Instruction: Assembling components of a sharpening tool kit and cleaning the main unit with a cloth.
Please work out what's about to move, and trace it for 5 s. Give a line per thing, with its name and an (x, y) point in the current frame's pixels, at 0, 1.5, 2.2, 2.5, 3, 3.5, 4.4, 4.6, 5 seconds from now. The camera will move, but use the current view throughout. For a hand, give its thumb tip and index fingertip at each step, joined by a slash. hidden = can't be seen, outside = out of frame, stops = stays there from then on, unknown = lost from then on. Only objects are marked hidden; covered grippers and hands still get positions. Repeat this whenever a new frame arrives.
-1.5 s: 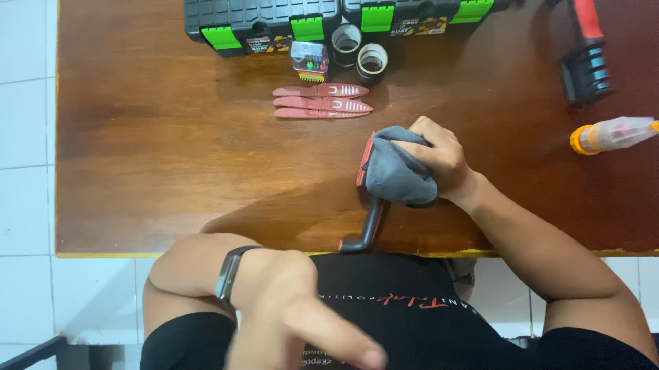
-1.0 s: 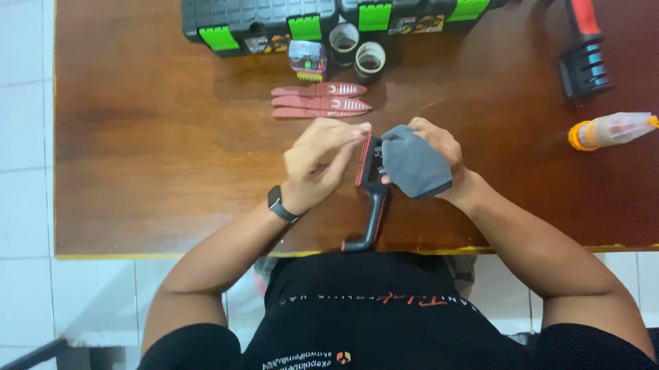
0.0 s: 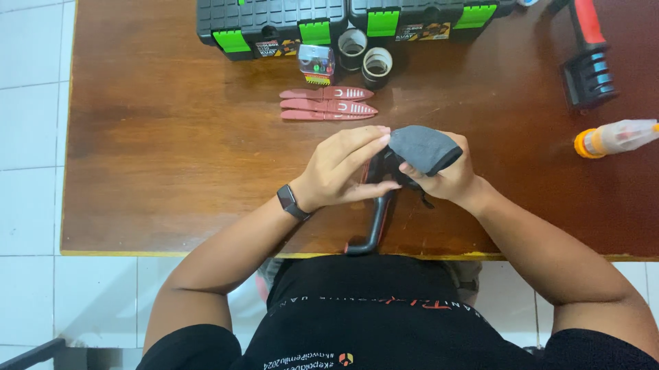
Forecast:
grey and yellow cloth: (424, 150) (401, 181) (421, 164) (445, 131) (447, 129) (402, 170) (416, 167) (422, 162) (422, 163)
black, silver and blue sharpening insert: hidden (379, 138) (441, 232) (441, 232) (434, 203) (373, 139) (366, 118) (380, 121) (386, 139)
left hand: (393, 183)/(385, 135) (383, 165)/(381, 116) (390, 171)/(387, 139) (426, 246)/(442, 232) (426, 228)/(433, 205) (377, 151)/(372, 111) (357, 121)/(367, 101) (376, 136)/(374, 114) (389, 158)/(382, 129)
right hand: (399, 164)/(402, 142) (403, 169)/(389, 147) (401, 154)/(408, 135) (423, 120)/(432, 101) (423, 120)/(428, 106) (394, 162)/(397, 121) (405, 155)/(398, 130) (410, 142)/(406, 121) (407, 150)/(405, 120)

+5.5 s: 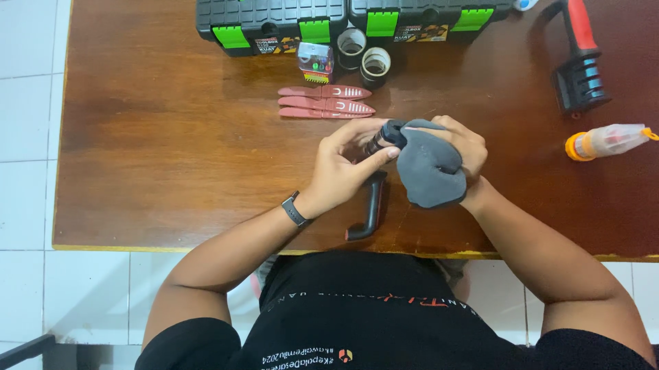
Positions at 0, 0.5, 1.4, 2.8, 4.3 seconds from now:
grey and yellow cloth: (429, 166) (429, 165) (422, 171) (419, 173) (407, 167)
left hand: (392, 155)/(391, 125) (390, 157)/(387, 127) (387, 151)/(380, 122) (388, 157)/(382, 131) (160, 300)/(211, 288)
right hand: (406, 155)/(414, 129) (407, 155)/(418, 137) (400, 165)/(401, 140) (398, 170)/(405, 148) (389, 168)/(393, 148)

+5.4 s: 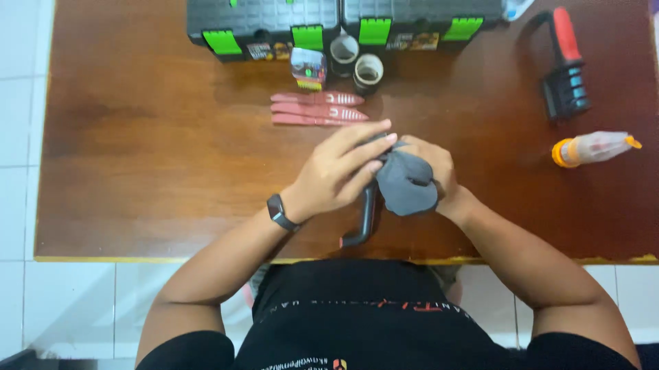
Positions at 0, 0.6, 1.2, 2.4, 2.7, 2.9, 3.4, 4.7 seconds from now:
grey and yellow cloth: (407, 182) (420, 172) (402, 169) (388, 179) (392, 189) (397, 192) (398, 197) (385, 199)
black, silver and blue sharpening insert: (383, 147) (371, 138) (359, 136) (366, 166) (365, 177) (368, 180) (368, 179) (373, 151)
left hand: (376, 163)/(390, 137) (367, 150)/(363, 113) (369, 155)/(362, 115) (381, 177)/(382, 140) (383, 184)/(390, 143) (381, 190)/(387, 146) (381, 194)/(395, 155) (368, 151)/(378, 138)
right hand: (386, 181)/(391, 159) (393, 166)/(402, 130) (385, 187)/(379, 137) (376, 185)/(382, 144) (377, 197)/(384, 160) (387, 197)/(388, 173) (397, 203)/(395, 179) (379, 197)/(373, 177)

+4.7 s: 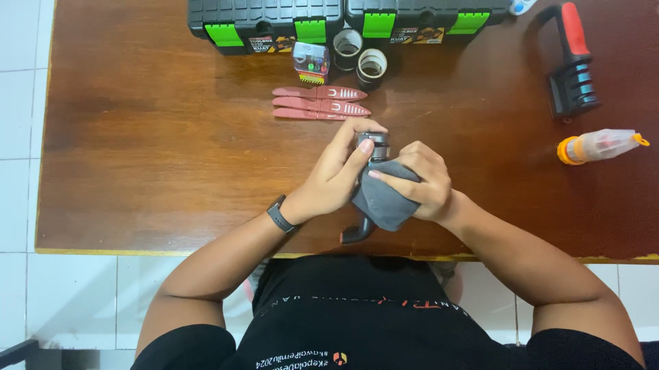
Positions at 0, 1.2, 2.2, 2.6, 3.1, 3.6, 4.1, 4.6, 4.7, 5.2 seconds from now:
grey and yellow cloth: (387, 195) (404, 171) (407, 169) (410, 167) (407, 170) (400, 173) (404, 168) (409, 165) (410, 163) (424, 149)
black, silver and blue sharpening insert: (375, 147) (377, 146) (379, 155) (380, 152) (376, 154) (368, 155) (361, 149) (376, 155) (377, 154) (361, 124)
left hand: (370, 146)/(380, 134) (381, 166)/(382, 129) (386, 171)/(393, 134) (383, 168)/(388, 129) (373, 165)/(373, 132) (368, 163)/(365, 133) (354, 161)/(342, 124) (381, 173)/(372, 136) (384, 175)/(371, 137) (359, 142)/(338, 120)
right hand: (381, 193)/(375, 173) (386, 170)/(402, 148) (385, 176)/(396, 143) (388, 176)/(400, 140) (387, 171)/(400, 146) (382, 190)/(388, 142) (382, 176)/(395, 135) (388, 168)/(397, 136) (389, 166)/(400, 134) (407, 145)/(416, 129)

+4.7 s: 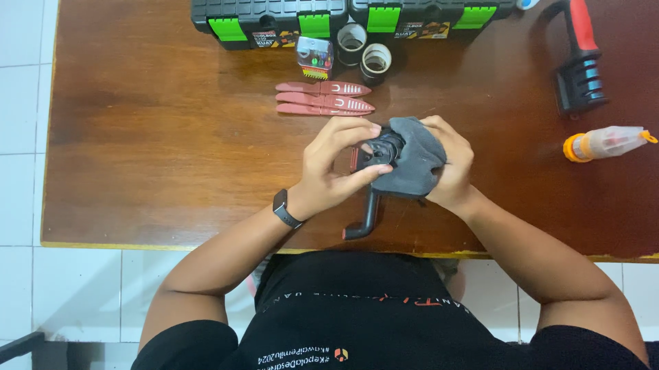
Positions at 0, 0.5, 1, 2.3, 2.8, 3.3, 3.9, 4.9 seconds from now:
grey and yellow cloth: (414, 158) (428, 144) (452, 115) (439, 120) (443, 132) (403, 144) (402, 150) (410, 154)
black and red knife sharpener body: (371, 195) (371, 195) (371, 195) (371, 195) (389, 156) (380, 127) (388, 132) (381, 136)
black, silver and blue sharpening insert: (381, 148) (365, 117) (334, 109) (312, 151) stops
left hand: (387, 170)/(375, 131) (362, 137)/(341, 114) (334, 124)/(329, 103) (388, 204)/(374, 171) (390, 187)/(386, 160) (383, 155)/(370, 104) (387, 164)/(379, 104) (384, 163)/(367, 102)
right hand: (392, 161)/(404, 129) (411, 140)/(420, 124) (455, 105)/(445, 76) (436, 105)/(435, 93) (443, 126)/(441, 95) (411, 152)/(392, 119) (412, 153)/(386, 129) (415, 157)/(398, 130)

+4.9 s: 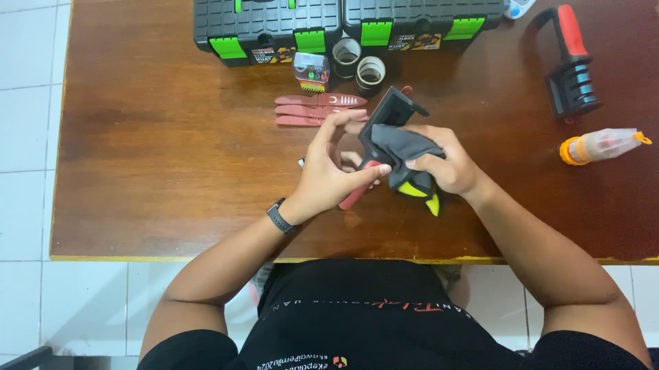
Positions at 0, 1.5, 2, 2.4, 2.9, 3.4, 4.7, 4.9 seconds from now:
grey and yellow cloth: (408, 160) (403, 162) (417, 125) (410, 131) (439, 138) (444, 126) (412, 161) (406, 167)
black and red knife sharpener body: (376, 144) (380, 139) (372, 158) (379, 170) (382, 173) (390, 158) (393, 110) (398, 119)
left hand: (382, 170)/(363, 111) (383, 168)/(378, 113) (382, 165)/(370, 129) (391, 188)/(380, 144) (390, 189)/(386, 147) (379, 167)/(393, 128) (365, 146)/(376, 137) (374, 156)/(387, 147)
right hand: (413, 164)/(396, 138) (404, 175)/(383, 143) (410, 139)/(417, 106) (402, 138)/(411, 116) (429, 137)/(439, 126) (435, 130)/(435, 108) (417, 140)/(400, 132) (413, 148)/(393, 143)

